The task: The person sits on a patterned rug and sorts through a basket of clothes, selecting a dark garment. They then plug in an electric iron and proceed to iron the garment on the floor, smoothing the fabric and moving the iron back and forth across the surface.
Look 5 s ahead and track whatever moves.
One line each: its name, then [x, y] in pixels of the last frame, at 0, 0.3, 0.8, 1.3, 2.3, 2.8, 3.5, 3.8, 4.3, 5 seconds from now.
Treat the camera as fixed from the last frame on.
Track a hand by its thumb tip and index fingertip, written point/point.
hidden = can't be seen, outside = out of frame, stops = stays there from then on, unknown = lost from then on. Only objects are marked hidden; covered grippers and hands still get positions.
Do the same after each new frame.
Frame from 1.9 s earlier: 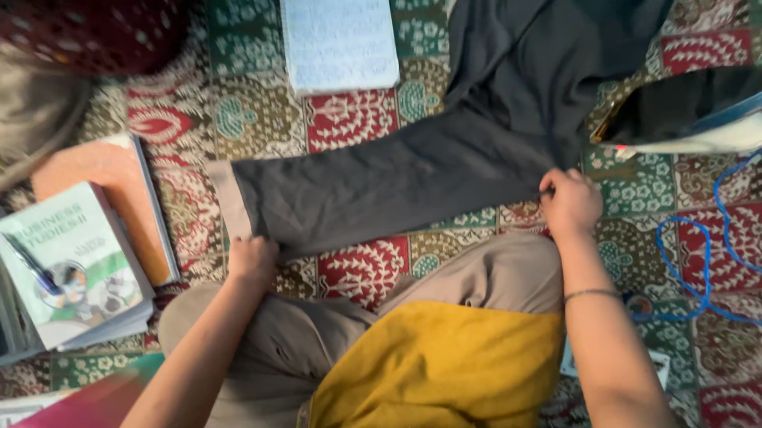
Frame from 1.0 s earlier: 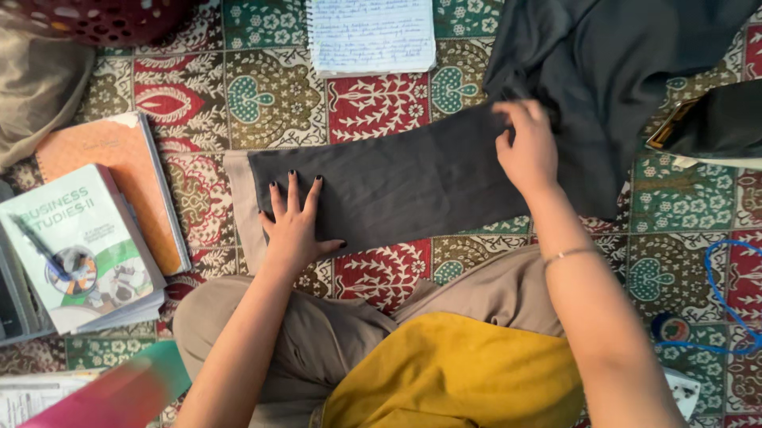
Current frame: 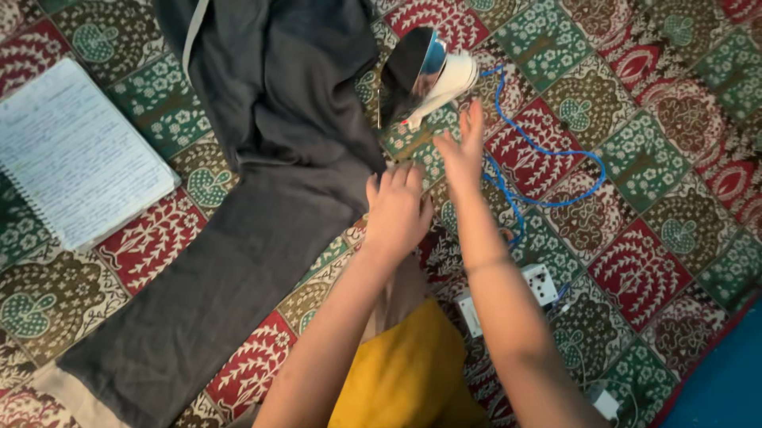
white electric iron with blue cord: [426, 78] [421, 98] [270, 210] [222, 296] [242, 237] [272, 247] [271, 229] [282, 240] [277, 231] [196, 344]
left hand: [426, 203]/[419, 168] [384, 220]/[373, 195] [243, 345]/[224, 325] [222, 350]/[183, 336] [250, 308]/[215, 286] [253, 307]/[217, 285] [275, 281]/[238, 257] [275, 280]/[237, 256] [273, 288]/[237, 262] outside/[54, 419]
right hand: [438, 141]/[467, 107] [422, 125]/[429, 104] [262, 210]/[282, 206] [207, 293]/[230, 280] [221, 226]/[245, 214] [266, 239]/[277, 220] [267, 218]/[279, 201] [284, 233]/[291, 212] [274, 223]/[282, 209] [178, 346]/[186, 332]

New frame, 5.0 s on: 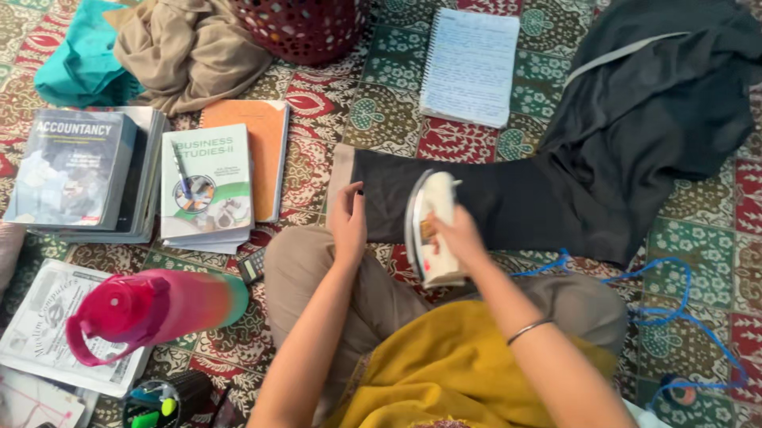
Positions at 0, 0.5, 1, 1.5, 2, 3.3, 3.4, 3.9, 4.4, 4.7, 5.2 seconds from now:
white electric iron with blue cord: [435, 227] [385, 198] [400, 229] [422, 208] [447, 223] [513, 204] [517, 191] [524, 220] [537, 187] [532, 198] [508, 196]
left hand: [358, 197]/[359, 187] [354, 204]/[358, 193] [379, 218]/[370, 200] [400, 243]/[393, 217] [408, 246]/[409, 218] [465, 265]/[455, 213] [463, 265]/[453, 213] [459, 265]/[451, 213] [460, 263]/[449, 212] [460, 265]/[451, 213] [451, 262]/[449, 211]
right hand: [431, 218]/[436, 216] [377, 193]/[388, 197] [399, 227]/[412, 221] [423, 203]/[439, 196] [449, 214]/[464, 208] [520, 197]/[537, 189] [523, 181]/[539, 175] [537, 221]/[547, 207] [551, 179]/[566, 172] [540, 191]/[554, 181] [504, 197]/[518, 182]

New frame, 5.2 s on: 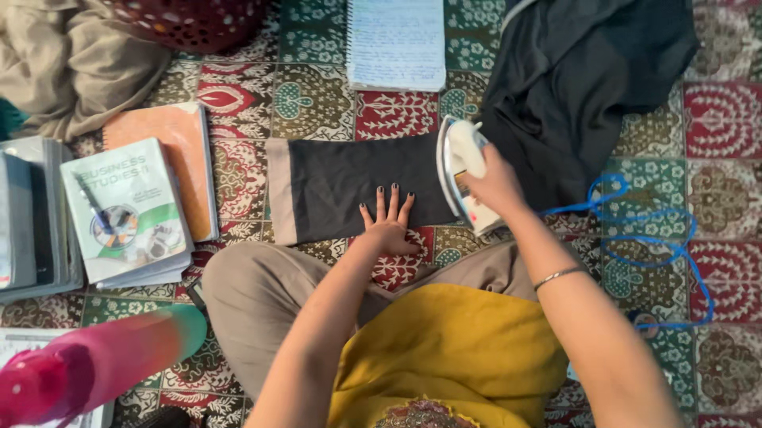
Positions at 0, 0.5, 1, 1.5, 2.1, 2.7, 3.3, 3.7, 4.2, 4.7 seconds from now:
white electric iron with blue cord: [467, 174] [334, 230] [298, 178] [353, 252] [358, 185] [375, 209] [393, 222] [400, 210] [398, 193] [395, 169]
left hand: [418, 251]/[410, 196] [257, 196]/[260, 184] [264, 183]/[266, 171] [318, 213]/[306, 191] [353, 227]/[339, 205] [350, 223]/[339, 197] [349, 236]/[343, 210] [354, 241]/[357, 201] [359, 235]/[359, 198] [357, 237]/[360, 204]
right hand: [463, 176]/[475, 157] [333, 232]/[344, 217] [293, 176]/[311, 163] [355, 250]/[364, 228] [357, 178]/[375, 166] [376, 203]/[393, 182] [389, 220]/[396, 216] [399, 206]/[406, 200] [396, 190]/[402, 182] [390, 160]/[402, 155]

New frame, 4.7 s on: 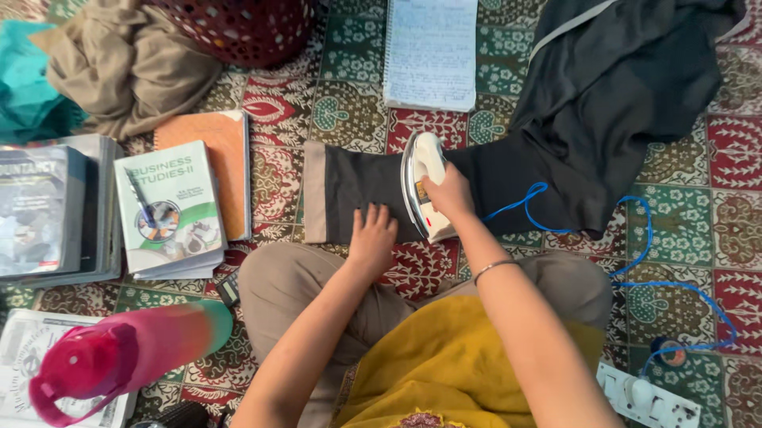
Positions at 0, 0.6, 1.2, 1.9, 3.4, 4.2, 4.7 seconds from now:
white electric iron with blue cord: [427, 185] [449, 229] [449, 224] [450, 227] [435, 219] [461, 222] [464, 173]
left hand: [387, 249]/[391, 218] [394, 234]/[402, 222] [369, 241]/[371, 234] [408, 238]/[396, 200] [402, 230]/[397, 199] [412, 239]/[406, 200] [437, 248]/[414, 196]
right hand: [423, 177]/[434, 172] [446, 236]/[454, 219] [445, 230]/[449, 212] [441, 235]/[443, 220] [438, 216]/[454, 202] [474, 226]/[484, 206] [476, 170]/[490, 158]

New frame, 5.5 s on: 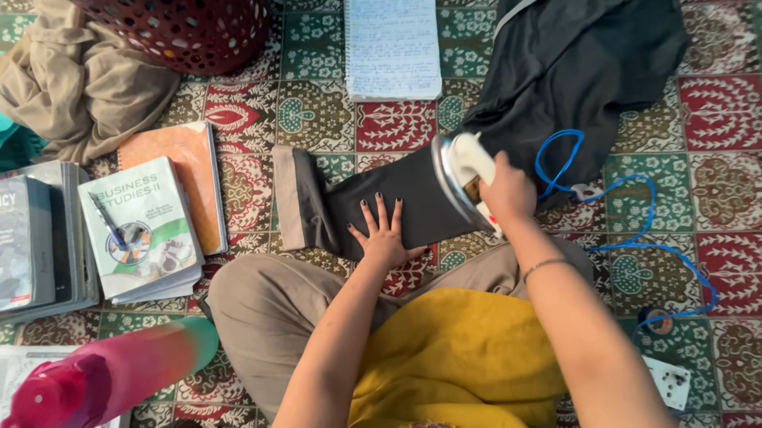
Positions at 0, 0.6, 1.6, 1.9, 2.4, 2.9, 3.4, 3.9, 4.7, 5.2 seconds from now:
dark garment with beige cuff: [530, 113] [530, 113] [512, 123] [493, 120] [500, 117] stops
white electric iron with blue cord: [467, 181] [449, 192] [382, 244] [363, 226] [359, 221] [376, 224] [393, 224] [425, 201] [442, 174] [446, 198]
left hand: [425, 253]/[398, 200] [418, 261]/[398, 203] [273, 217]/[253, 200] [289, 204]/[268, 196] [321, 208]/[304, 196] [327, 209]/[314, 200] [352, 245]/[348, 220] [378, 265]/[374, 219] [404, 275]/[379, 213] [406, 277]/[379, 215]
right hand: [483, 178]/[497, 163] [455, 192]/[469, 180] [391, 253]/[395, 245] [368, 231]/[374, 221] [367, 227]/[375, 218] [375, 230]/[383, 226] [391, 223]/[407, 217] [428, 203]/[435, 195] [444, 168]/[456, 163] [443, 191]/[459, 187]

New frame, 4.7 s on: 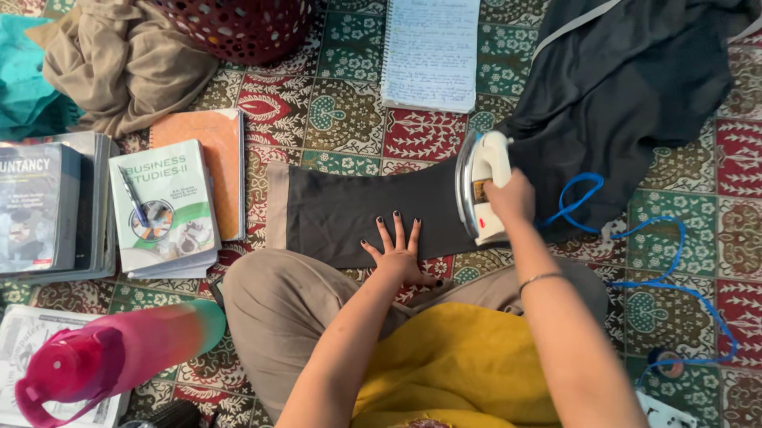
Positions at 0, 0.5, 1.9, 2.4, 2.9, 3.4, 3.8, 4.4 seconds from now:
dark garment with beige cuff: [560, 131] [560, 131] [559, 142] [574, 138] [566, 139] stops
white electric iron with blue cord: [485, 187] [487, 212] [582, 198] [601, 189] [533, 194] [392, 255] [379, 221] [417, 250]
left hand: [438, 286]/[416, 220] [439, 288]/[415, 223] [464, 248]/[457, 230] [523, 220]/[526, 206] [397, 305]/[391, 294] [358, 261]/[354, 248] [363, 264]/[359, 255] [390, 249]/[384, 238]
right hand: [487, 181]/[500, 177] [485, 206]/[502, 202] [565, 202]/[582, 190] [580, 200]/[603, 185] [513, 222]/[524, 209] [389, 262]/[398, 243] [378, 217]/[387, 209] [418, 252]/[427, 240]

